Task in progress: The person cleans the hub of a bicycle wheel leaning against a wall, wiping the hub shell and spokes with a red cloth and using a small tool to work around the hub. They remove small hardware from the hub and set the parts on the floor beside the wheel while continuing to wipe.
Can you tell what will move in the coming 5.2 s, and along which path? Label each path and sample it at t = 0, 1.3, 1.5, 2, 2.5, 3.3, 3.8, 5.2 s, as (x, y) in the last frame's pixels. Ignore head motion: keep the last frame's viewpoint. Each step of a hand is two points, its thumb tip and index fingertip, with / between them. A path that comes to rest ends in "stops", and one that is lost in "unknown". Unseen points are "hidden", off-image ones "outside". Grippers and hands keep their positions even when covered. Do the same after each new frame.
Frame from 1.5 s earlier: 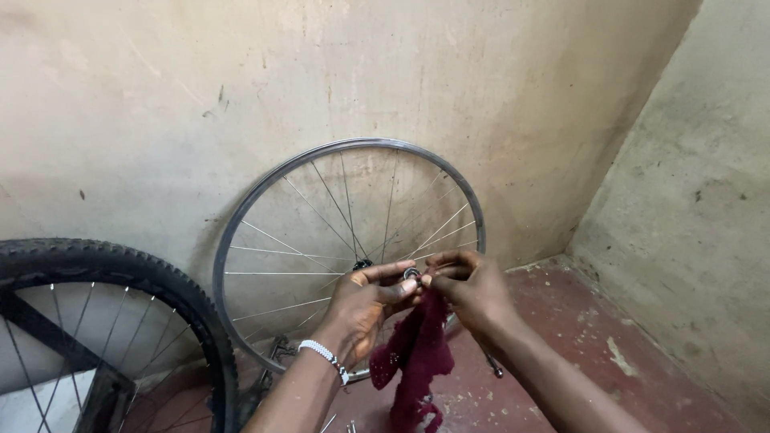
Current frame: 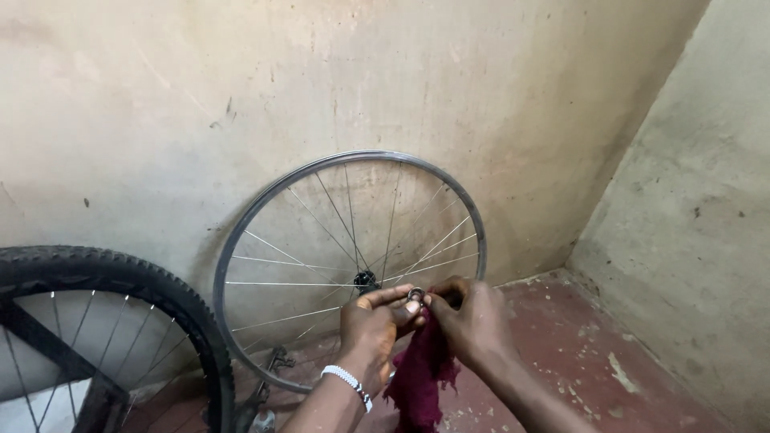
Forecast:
left hand: (409, 309)/(410, 291) (411, 307)/(411, 299) (411, 311)/(413, 301) (412, 310)/(412, 298) (416, 315)/(412, 296) (411, 322)/(411, 308) (420, 314)/(408, 296) (408, 317)/(414, 304)

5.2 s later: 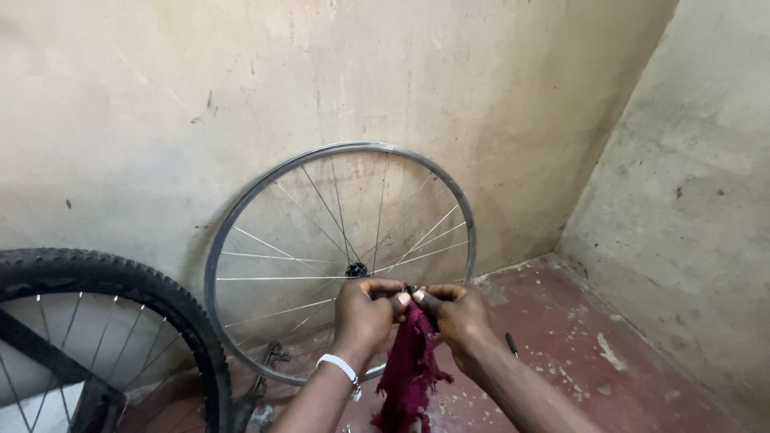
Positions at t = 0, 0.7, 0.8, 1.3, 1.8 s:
dark red cloth: (409, 367) (408, 346) (413, 340) (410, 349) (396, 373)
small metal hub ring: (411, 290) (417, 266) (422, 257) (426, 271) hidden
left hand: (399, 303)/(404, 290) (373, 286)/(392, 287) (385, 300)/(404, 287) (388, 302)/(399, 301) (382, 288)/(393, 294)
right hand: (421, 300)/(420, 297) (431, 273)/(422, 264) (437, 268)/(426, 258) (434, 275)/(426, 264) (397, 316)/(391, 304)

